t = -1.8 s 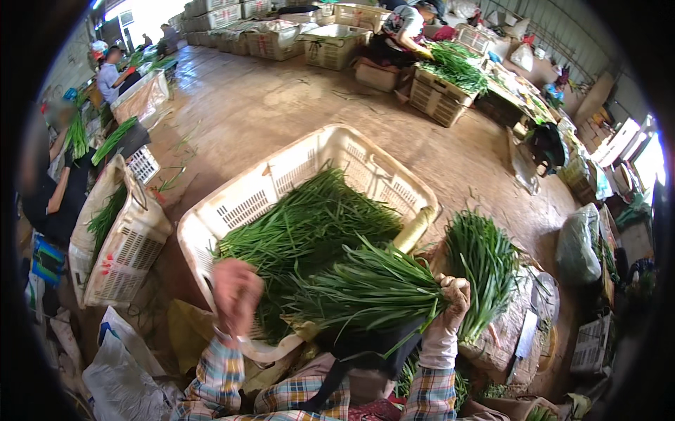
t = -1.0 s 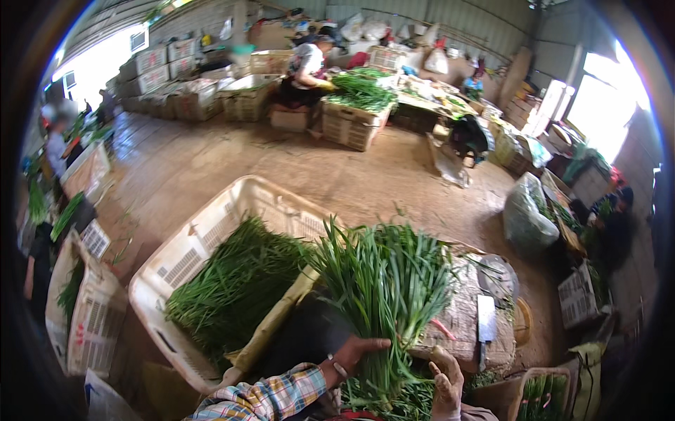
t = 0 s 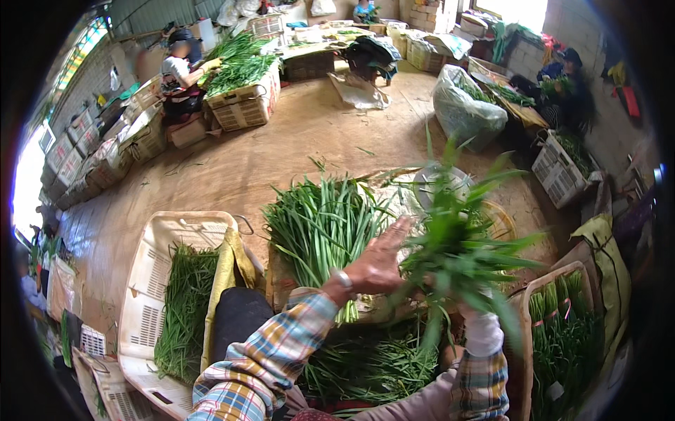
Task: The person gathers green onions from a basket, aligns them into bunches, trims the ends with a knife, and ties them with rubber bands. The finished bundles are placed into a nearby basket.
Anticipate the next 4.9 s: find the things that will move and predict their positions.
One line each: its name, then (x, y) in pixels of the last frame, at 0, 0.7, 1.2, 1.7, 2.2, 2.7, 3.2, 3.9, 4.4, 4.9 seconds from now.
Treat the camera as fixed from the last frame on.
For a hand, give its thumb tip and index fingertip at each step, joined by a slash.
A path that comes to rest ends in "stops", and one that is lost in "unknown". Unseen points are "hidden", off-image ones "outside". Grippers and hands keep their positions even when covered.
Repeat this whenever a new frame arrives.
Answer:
bunch of green onions: (456, 253) (415, 217) (271, 257) (232, 295) (203, 309) (203, 324) (186, 333) (190, 337) (193, 334) (213, 328)
left hand: (410, 282)/(404, 224) (444, 246)/(439, 231) (273, 237)/(280, 236) (203, 264)/(209, 263) (166, 290)/(172, 272) (175, 317)/(178, 302) (175, 339)/(174, 328) (177, 335)/(181, 324) (166, 322)/(168, 320) (180, 295)/(187, 287)
right hand: (464, 284)/(453, 262) (435, 286)/(470, 224) (368, 335)/(369, 332) (387, 386)/(389, 383) (317, 370)/(327, 342) (302, 366)/(301, 354) (363, 362)/(373, 354) (337, 367)/(330, 346) (385, 383)/(392, 381) (304, 368)/(294, 361)

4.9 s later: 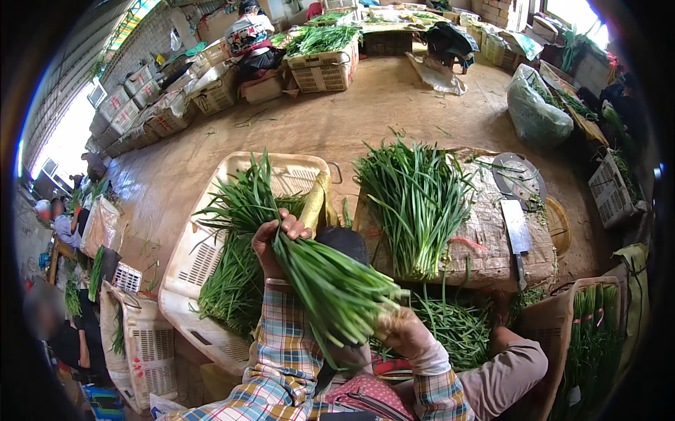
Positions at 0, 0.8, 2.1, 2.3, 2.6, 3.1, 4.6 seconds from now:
bunch of green onions: (301, 261) (287, 222) (292, 223) (300, 229) (311, 252) (307, 255) (292, 257)
left hand: (271, 222)/(281, 214) (291, 207)/(276, 199) (294, 204)/(278, 197) (286, 208)/(279, 205) (275, 222)/(284, 216) (280, 229)/(287, 218) (271, 233)/(278, 224)
right hand: (388, 312)/(373, 307) (362, 287)/(378, 274) (380, 277)/(388, 269) (412, 317)/(413, 311) (402, 321)/(402, 296) (376, 301)/(373, 286) (380, 309)/(381, 298)

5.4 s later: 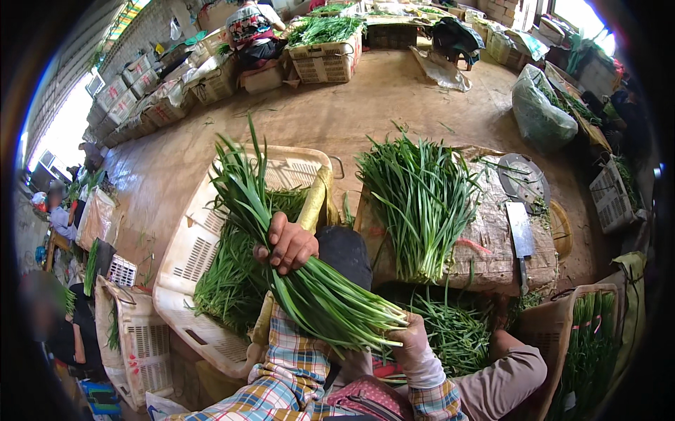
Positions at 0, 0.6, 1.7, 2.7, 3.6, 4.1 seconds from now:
bunch of green onions: (295, 268) (287, 267) (289, 268) (286, 266) (291, 252) (290, 255)
left hand: (265, 251)/(272, 240) (257, 266)/(266, 254) (262, 250)/(267, 248) (260, 253)/(267, 242) (266, 229)/(274, 222) (269, 225)/(277, 219)
right hand: (384, 334)/(376, 314) (389, 328)/(377, 312) (379, 310)/(381, 297) (397, 329)/(391, 325) (386, 304)/(385, 288) (412, 329)/(418, 324)

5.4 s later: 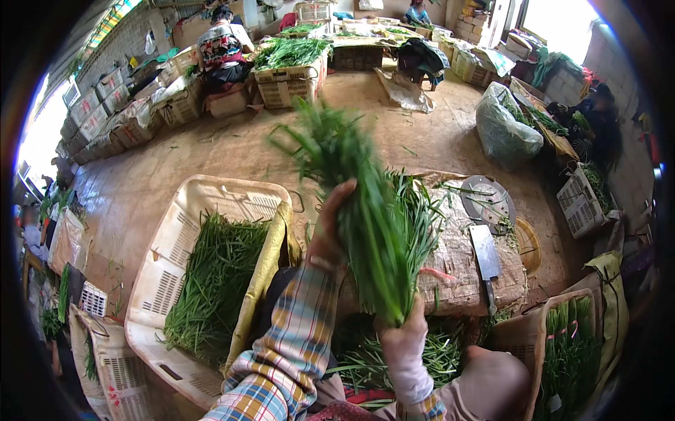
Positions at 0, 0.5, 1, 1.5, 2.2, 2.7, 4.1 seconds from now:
bunch of green onions: (367, 216) (388, 229) (384, 239) (378, 235) (390, 239) (394, 237) (424, 244)
large bunch of trimmed green onions: (413, 221) (413, 221) (402, 238) (399, 229) (401, 233) (398, 233) (422, 240)
red tie string: (437, 275) (437, 275) (437, 275) (437, 275) (437, 275) (437, 275) (402, 275)
left hand: (343, 194)/(362, 191) (412, 279)/(358, 257) (391, 280)/(350, 260) (384, 282)/(365, 273) (379, 289)/(355, 256) (385, 289)/(358, 252) (390, 299)/(381, 259)
right hand: (383, 311)/(403, 292) (386, 288)/(398, 290) (409, 301)/(418, 302) (383, 274)/(403, 279) (399, 282)/(409, 292) (345, 369)/(342, 362) (403, 274)/(404, 267)

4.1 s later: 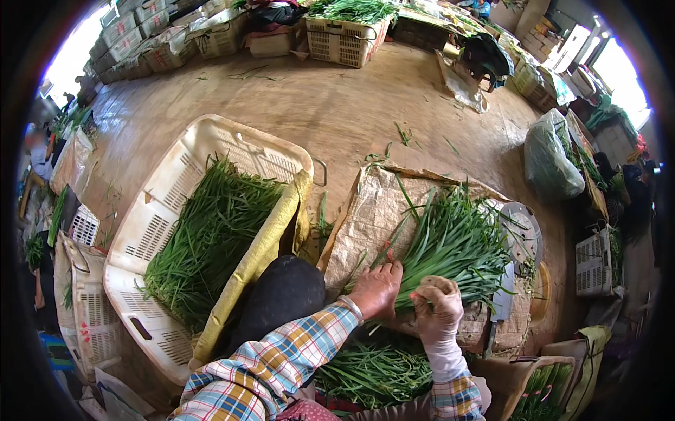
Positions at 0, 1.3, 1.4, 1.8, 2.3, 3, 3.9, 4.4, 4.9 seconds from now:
red tie string: (415, 296) (399, 266) (400, 266) (398, 269) (403, 266) (409, 286) (407, 271) (405, 265) (401, 268)
left hand: (391, 311)/(394, 264) (357, 245)/(346, 228) (380, 249)/(376, 231) (390, 255)/(386, 254) (399, 265)/(394, 265) (407, 280)/(403, 283) (398, 270)/(398, 264) (397, 268)/(399, 266) (395, 263)/(398, 264)
right hand: (416, 296)/(421, 291) (408, 274)/(406, 268) (408, 274)/(406, 270) (406, 274)/(405, 271) (407, 272)/(408, 270) (419, 275)/(427, 268) (408, 283)/(413, 276) (405, 272)/(408, 265) (401, 276)/(403, 271)

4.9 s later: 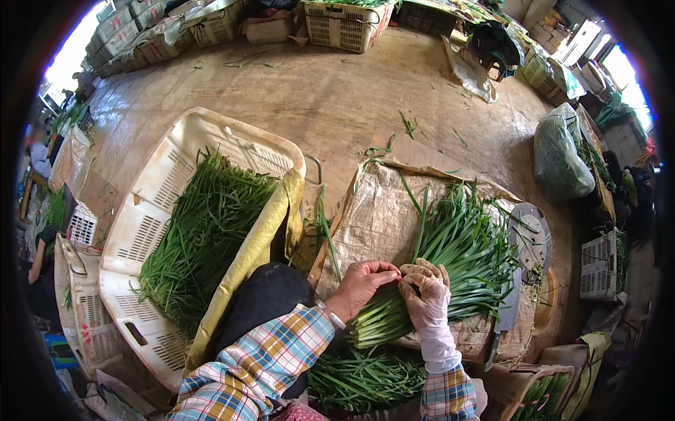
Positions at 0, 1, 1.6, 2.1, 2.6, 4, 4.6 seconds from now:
bunch of green onions: (445, 263) (445, 263) (447, 264) (466, 278) (462, 282) (445, 282) (441, 305)
large bunch of trimmed green onions: (448, 263) (448, 263) (451, 264) (468, 277) (465, 282) (447, 282) (442, 304)
red tie string: (401, 277) (405, 280) (403, 280) (420, 294) (422, 282) (412, 305) (409, 339)
left hand: (395, 272)/(399, 272) (402, 281)/(400, 274) (403, 334)/(381, 266) (394, 322)/(398, 275) (397, 312)/(405, 257) (392, 298)/(393, 269) (393, 344)/(392, 312)
right hand: (400, 286)/(403, 281) (403, 286)/(406, 275) (412, 284)/(405, 290) (424, 319)/(422, 317) (433, 284)/(423, 282) (366, 342)/(371, 338) (391, 365)/(377, 340)

